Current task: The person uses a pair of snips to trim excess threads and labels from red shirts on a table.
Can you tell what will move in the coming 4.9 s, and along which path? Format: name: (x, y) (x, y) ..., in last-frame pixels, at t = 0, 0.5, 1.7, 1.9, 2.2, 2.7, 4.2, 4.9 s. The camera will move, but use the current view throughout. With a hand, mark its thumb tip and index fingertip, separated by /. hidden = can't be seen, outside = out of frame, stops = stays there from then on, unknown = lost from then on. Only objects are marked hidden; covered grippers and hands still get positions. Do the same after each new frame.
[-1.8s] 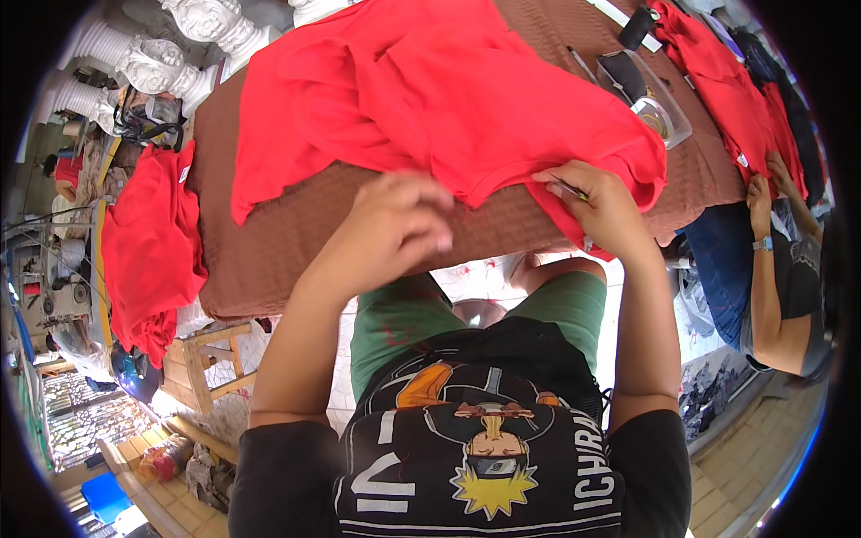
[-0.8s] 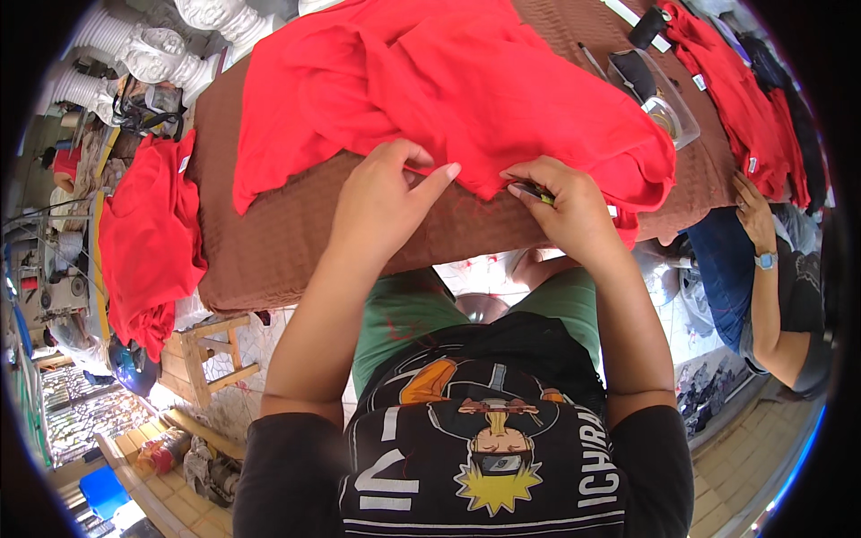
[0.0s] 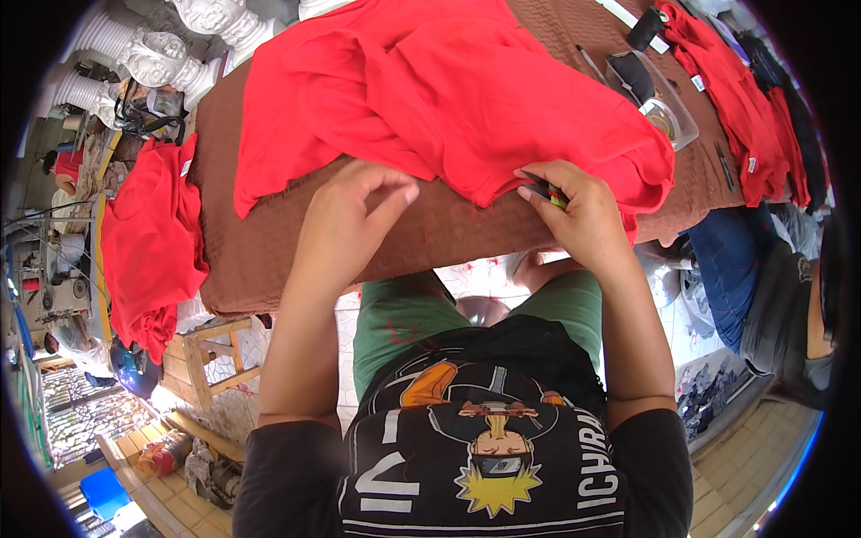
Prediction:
thread snips: (543, 190) (508, 196) (476, 201) (477, 201) (486, 192) (505, 173) (545, 223) (513, 235)
red sleeveless shirt: (491, 108) (490, 111) (487, 112) (487, 111) (488, 101) (483, 104) (499, 129) (493, 130)
left hand: (414, 195)/(405, 181) (437, 206)/(433, 197) (438, 222)/(442, 214) (440, 225)/(444, 216) (445, 225)/(442, 218) (448, 170)/(457, 175) (470, 248)/(452, 233) (476, 239)/(468, 230)
right hand: (529, 195)/(526, 172) (498, 204)/(498, 180) (471, 210)/(467, 192) (471, 207)/(466, 192) (473, 202)/(470, 180) (513, 184)/(501, 162) (537, 235)/(536, 210) (495, 240)/(499, 220)

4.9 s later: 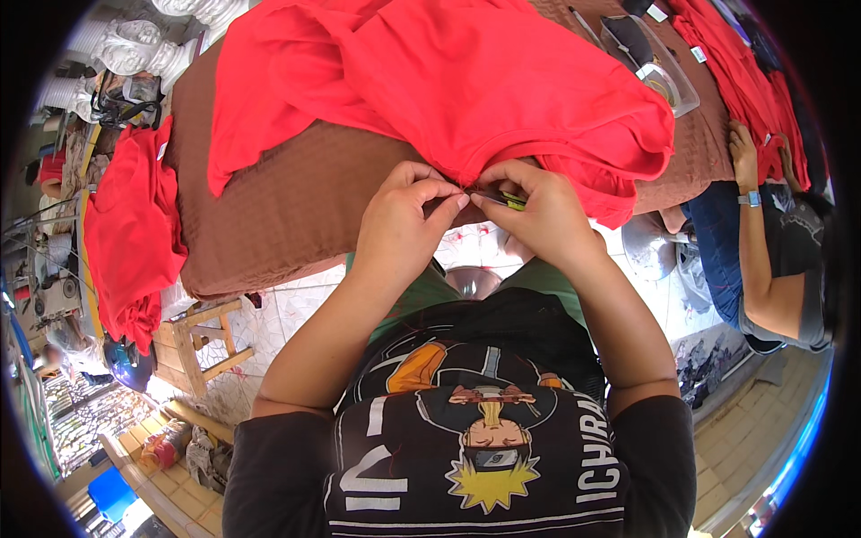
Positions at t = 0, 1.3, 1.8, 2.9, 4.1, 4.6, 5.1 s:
thread snips: (502, 199) (490, 203) (484, 200) (529, 169) (624, 103) (635, 145) (550, 179)
left hand: (462, 203)/(453, 194) (458, 207)/(455, 197) (455, 209)/(452, 198) (442, 240)/(437, 236) (494, 185)/(499, 123) (484, 166)/(491, 141) (482, 179)/(487, 179)
right hand: (483, 204)/(487, 182) (496, 220)/(490, 188) (497, 211)/(488, 185) (517, 184)/(520, 150) (617, 102)/(610, 78) (605, 158)/(612, 118) (547, 193)/(550, 172)

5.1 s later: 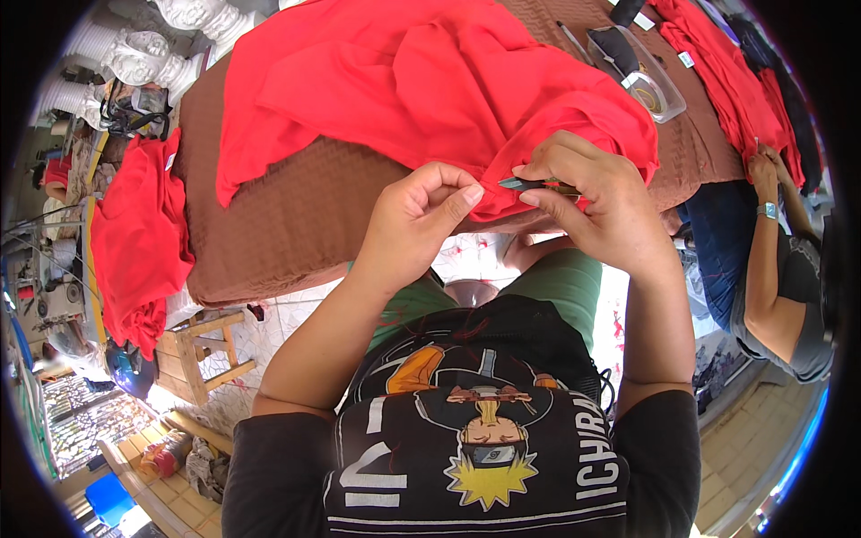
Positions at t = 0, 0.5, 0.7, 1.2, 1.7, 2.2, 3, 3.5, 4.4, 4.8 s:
thread snips: (535, 186) (517, 192) (524, 179) (565, 162) (580, 154) (540, 197) (548, 208) stops
left hand: (473, 188)/(478, 188) (478, 199)/(481, 198) (476, 245)/(467, 229) (482, 231)/(481, 215) (450, 234)/(442, 226) (495, 212)/(481, 190) (475, 177)/(485, 174) (492, 198)/(494, 197) (499, 207)/(498, 211) (495, 210)/(499, 212)
right hand: (533, 199)/(535, 179) (525, 205)/(531, 184) (535, 191)/(533, 168) (556, 180)/(562, 150) (568, 170)/(578, 138) (527, 206)/(508, 168) (528, 218)/(528, 207) (526, 222)/(528, 207) (533, 231)/(536, 213) (527, 231)/(528, 216)

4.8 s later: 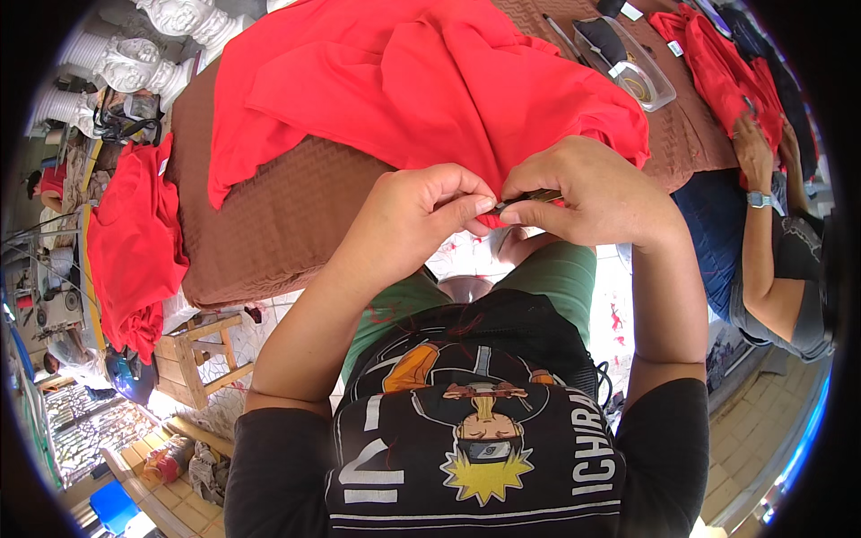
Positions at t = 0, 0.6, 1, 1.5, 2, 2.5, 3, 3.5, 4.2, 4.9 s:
thread snips: (530, 199) (555, 181) (544, 176) (532, 170) (555, 160) (516, 164) (616, 113) (646, 73) (582, 173) (607, 140)
red sleeveless shirt: (457, 100) (457, 101) (466, 98) (457, 86) (455, 87) (456, 89) (433, 68) (392, 120) (396, 121) (392, 93)
left hand: (482, 203)/(486, 204) (456, 224)/(425, 263) (484, 237)/(482, 212) (491, 199)/(486, 176) (475, 183)/(470, 161) (472, 179)/(474, 160) (90, 114)/(102, 96) unknown
right hand: (514, 222)/(516, 208) (536, 208)/(532, 175) (724, 126)/(718, 99) (518, 181)/(512, 148) (522, 174)/(532, 129) (505, 185)/(507, 148) (576, 121)/(593, 92) (636, 83)/(650, 61) (562, 172)/(576, 168) (596, 116)/(576, 114)

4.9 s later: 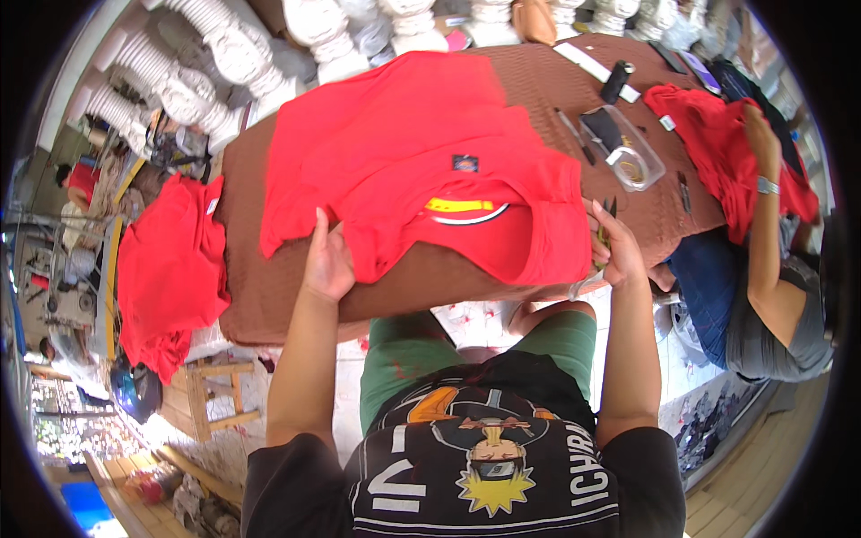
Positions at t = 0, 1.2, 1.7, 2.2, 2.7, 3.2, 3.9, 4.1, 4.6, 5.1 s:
thread snips: (605, 222) (768, 85) hidden hidden hidden (651, 165) (669, 81) (719, 44) (718, 51) (639, 224)
red sleeveless shirt: (437, 182) (430, 8) outside outside (366, 322) (429, 147) (431, 59) (398, 39) (405, 66) (428, 204)
left hand: (312, 203)/(363, 199) (119, 23)/outside unknown

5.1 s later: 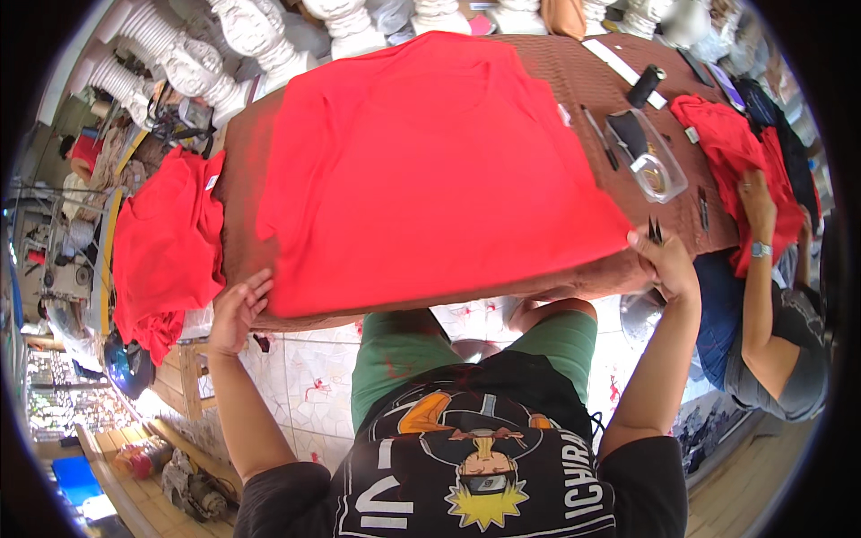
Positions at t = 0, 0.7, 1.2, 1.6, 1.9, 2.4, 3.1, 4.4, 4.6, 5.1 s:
thread snips: (655, 235) (617, 232) (755, 145) outside (170, 197) (541, 37) (574, 202) hidden hidden hidden
red sleeveless shirt: (437, 195) (436, 191) (250, 167) (105, 224) (149, 199) (156, 266) (170, 243) stops
red T-shirt: (404, 56) (404, 56) (404, 56) (404, 56) (404, 56) (404, 56) (416, 126) (432, 188) (440, 193) (447, 183)
left hand: (235, 283)/(249, 269) (299, 269)/(298, 265) (73, 229)/(85, 201) (33, 239)/(38, 223) (58, 312)/(63, 298) (158, 181)/(157, 173) (279, 146)/(267, 148) (287, 208)/(287, 200) (358, 206)/(356, 195) (416, 227)/(403, 202)
right hand: (632, 232)/(634, 240) (596, 235)/(603, 246) (778, 108)/(762, 96) unknown

